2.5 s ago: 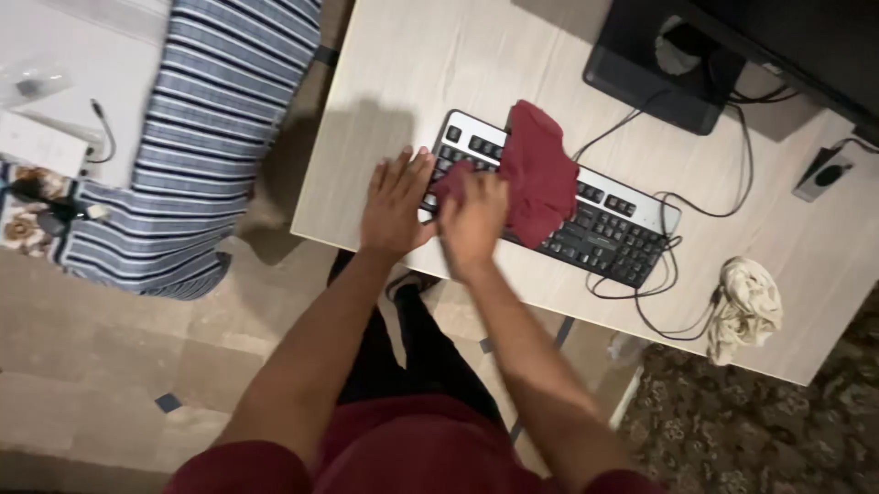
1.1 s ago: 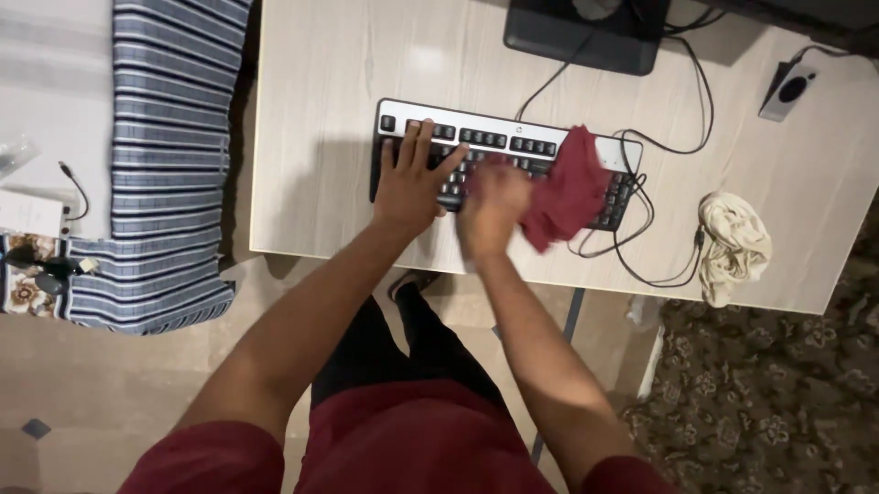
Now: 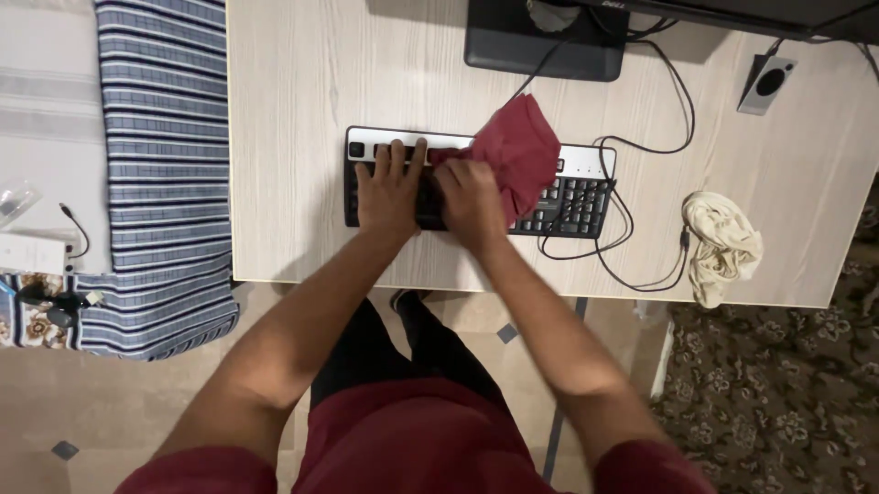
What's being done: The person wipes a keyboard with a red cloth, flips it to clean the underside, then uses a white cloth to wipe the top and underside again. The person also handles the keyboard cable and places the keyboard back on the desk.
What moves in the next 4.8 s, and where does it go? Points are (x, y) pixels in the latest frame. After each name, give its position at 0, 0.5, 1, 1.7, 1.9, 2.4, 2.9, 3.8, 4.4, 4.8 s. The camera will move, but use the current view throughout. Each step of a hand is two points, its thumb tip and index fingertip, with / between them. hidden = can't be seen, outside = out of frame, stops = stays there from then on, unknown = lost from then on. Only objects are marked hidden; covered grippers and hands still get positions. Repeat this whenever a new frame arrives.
black and silver keyboard: (478, 182) (469, 182) (475, 187) (479, 185) (474, 181) (466, 169) (453, 204) stops
red cloth: (514, 155) (574, 169) (565, 167) (538, 220) (571, 188) (576, 173) (581, 234) (539, 312) (503, 304) (500, 303)
left hand: (414, 234)/(422, 144) (409, 227)/(419, 143) (411, 233)/(423, 142) (411, 233)/(422, 143) (412, 232)/(419, 144) (302, 106)/(334, 130) (327, 209)/(319, 178) (343, 220)/(328, 179) stops
right hand: (449, 182)/(438, 172) (542, 161)/(559, 142) (574, 201)/(581, 176) (564, 221)/(573, 205) (613, 183)/(625, 173) (619, 165)/(611, 159) (613, 223)/(606, 215) (543, 309)/(546, 258) (522, 287)/(548, 256) (518, 283)/(541, 249)

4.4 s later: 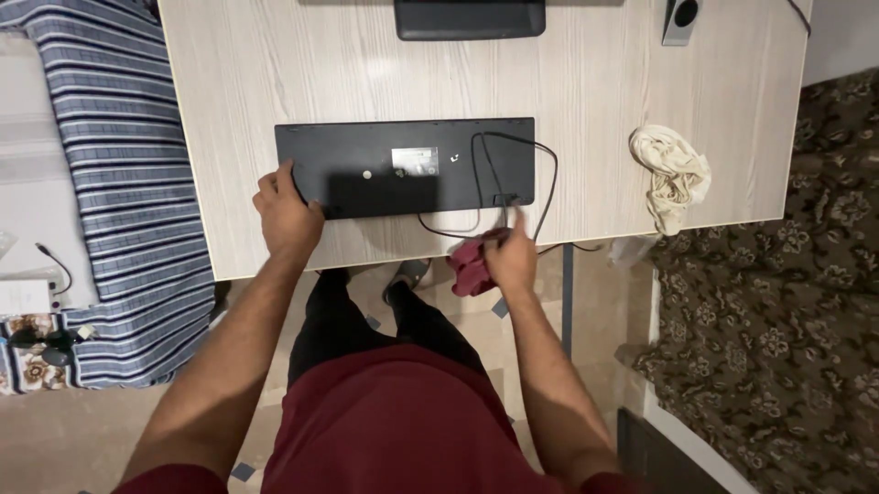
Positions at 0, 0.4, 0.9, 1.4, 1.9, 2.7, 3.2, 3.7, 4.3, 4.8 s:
red cloth: (477, 262) (474, 263) (682, 202) (329, 163) (319, 121) (512, 124) (544, 172) (502, 193) (440, 171) (330, 160)
left hand: (313, 206)/(291, 166) (315, 204)/(292, 166) (318, 208)/(307, 169) (300, 213)/(287, 149) (304, 211)/(285, 143) (294, 202)/(280, 139) (373, 223)/(386, 153) (373, 221)/(388, 153) (346, 198)/(366, 170) (296, 191)/(283, 174)
right hand: (492, 242)/(513, 209) (488, 240)/(505, 204) (713, 204)/(719, 180) (324, 204)/(315, 175) (322, 157)/(322, 127) (487, 146)/(502, 120) (509, 184)/(524, 165) (495, 209)/(507, 198) (420, 195)/(429, 182) (320, 185)/(321, 158)

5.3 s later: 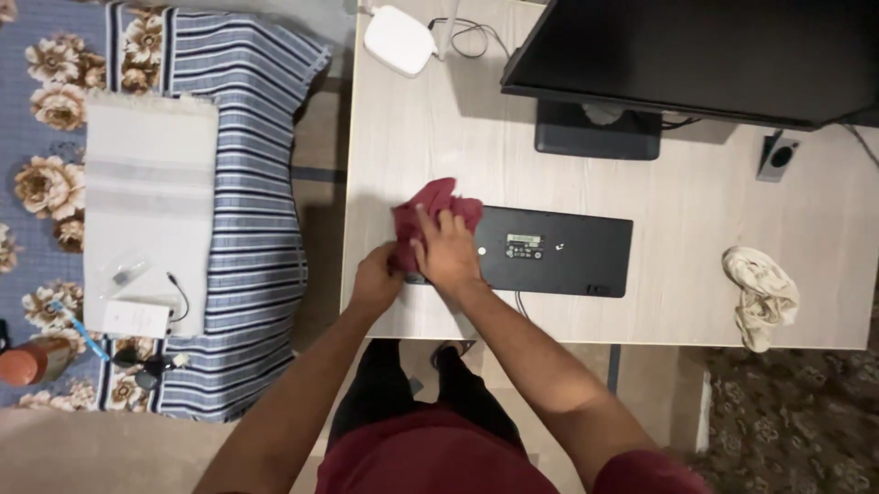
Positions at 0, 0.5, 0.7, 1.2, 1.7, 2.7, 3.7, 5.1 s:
black and silver keyboard: (515, 248) (476, 246) (473, 242) (515, 265) (512, 260) (515, 262) (515, 264) (506, 262)
red cloth: (431, 218) (439, 221) (438, 223) (514, 242) (585, 269) (531, 288) (613, 303) (619, 336)
left hand: (402, 269)/(403, 246) (373, 253)/(359, 243) (380, 244)/(364, 233) (485, 295)/(485, 245) (487, 293)/(491, 234) (490, 292)/(493, 235) (490, 293)/(491, 237) (614, 323)/(592, 303)
right hand: (416, 242)/(423, 207) (422, 236)/(440, 204) (418, 244)/(435, 214) (506, 262)/(512, 232) (561, 282)/(583, 259) (529, 312)/(536, 295) (582, 305)/(612, 284) (610, 326)/(625, 292)

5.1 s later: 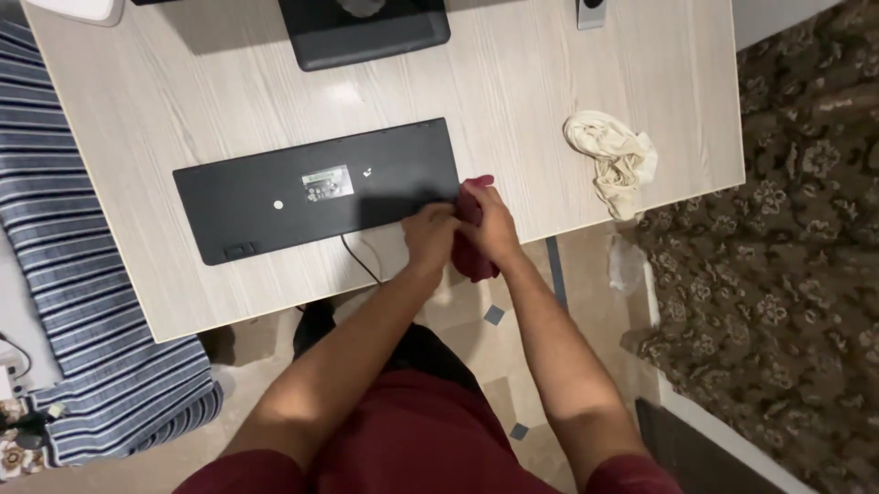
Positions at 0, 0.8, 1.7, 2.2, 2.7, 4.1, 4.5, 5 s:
red cloth: (474, 231) (437, 230) (451, 213) (444, 227) (306, 241) (275, 280) (251, 207) (358, 169)
left hand: (458, 219)/(440, 204) (345, 231)/(342, 196) (334, 236)/(346, 206) (327, 236)/(337, 209) (261, 258)/(264, 252) (230, 254)/(237, 237) (238, 261)/(218, 218) (222, 250)/(209, 214)
right hand: (463, 223)/(467, 183) (419, 237)/(417, 196) (438, 221)/(440, 197) (441, 213)/(447, 193) (286, 247)/(282, 215) (264, 269)/(261, 251) (250, 213)/(246, 179) (354, 156)/(355, 126)

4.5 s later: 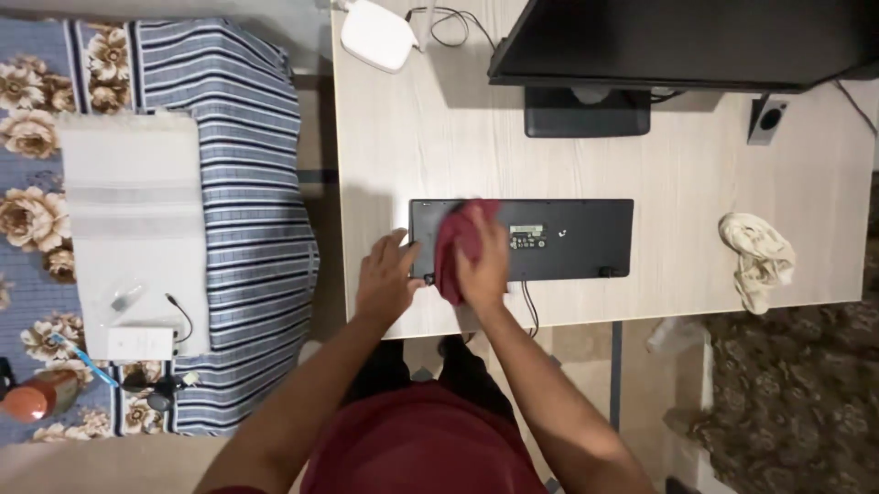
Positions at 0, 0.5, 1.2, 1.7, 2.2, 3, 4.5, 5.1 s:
black and silver keyboard: (522, 240) (511, 236) (496, 232) (495, 233) (500, 233) (518, 247) (500, 225) (500, 225)
red cloth: (460, 244) (534, 223) (649, 266) (587, 342) (582, 326) (669, 288) (598, 266) (532, 222)
black keyboard cable: (530, 310) (530, 310) (530, 310) (530, 310) (530, 310) (530, 310) (530, 195) (536, 292)
left hand: (420, 285)/(418, 246) (413, 274)/(412, 241) (433, 271)/(409, 234) (428, 272)/(407, 243) (435, 273)/(413, 244) (418, 249)/(413, 241) (519, 176)/(514, 171) (537, 182)/(527, 179)
right hand: (456, 249)/(464, 220) (533, 211)/(541, 186) (662, 252)/(684, 226) (579, 325)/(585, 275) (585, 311)/(592, 271) (676, 261)/(669, 273) (614, 234)/(609, 234) (531, 190)/(540, 190)

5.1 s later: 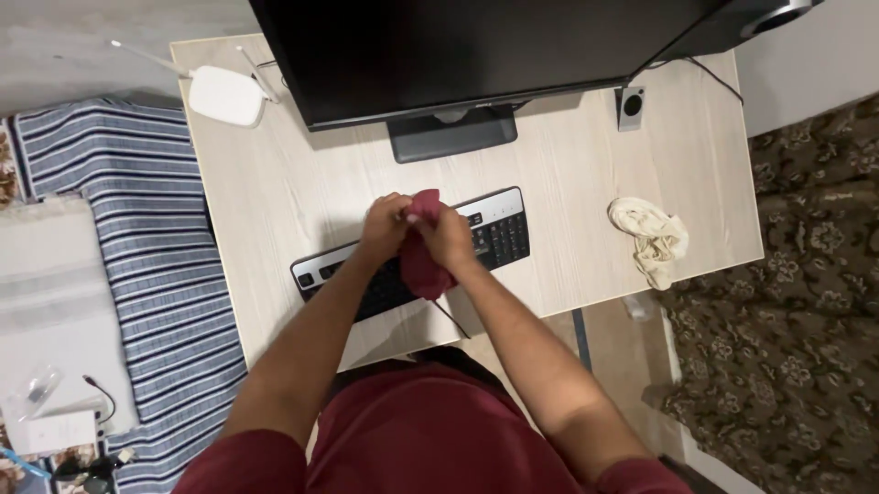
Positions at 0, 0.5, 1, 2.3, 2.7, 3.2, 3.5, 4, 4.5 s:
red cloth: (423, 250) (478, 290) (503, 289) (576, 306) (574, 310) (555, 304) (608, 309) (564, 309) (580, 316)
black keyboard cable: (446, 316) (436, 231) (441, 235) (473, 276) (434, 238) (393, 231) (447, 301) (344, 243) (453, 308)
left hand: (423, 211)/(415, 210) (426, 218)/(420, 218) (399, 210)/(402, 211) (385, 208)/(389, 206) (457, 244)/(461, 247) (476, 259)/(480, 240) (350, 220)/(361, 224) (493, 281)/(498, 288) (377, 226)/(380, 225)
right hand: (413, 221)/(426, 219) (461, 261)/(468, 266) (480, 266)/(486, 271) (545, 286)/(558, 294) (537, 291)/(552, 298) (519, 287)/(532, 291) (563, 292)/(577, 297) (526, 284)/(540, 289) (543, 301)/(554, 303)

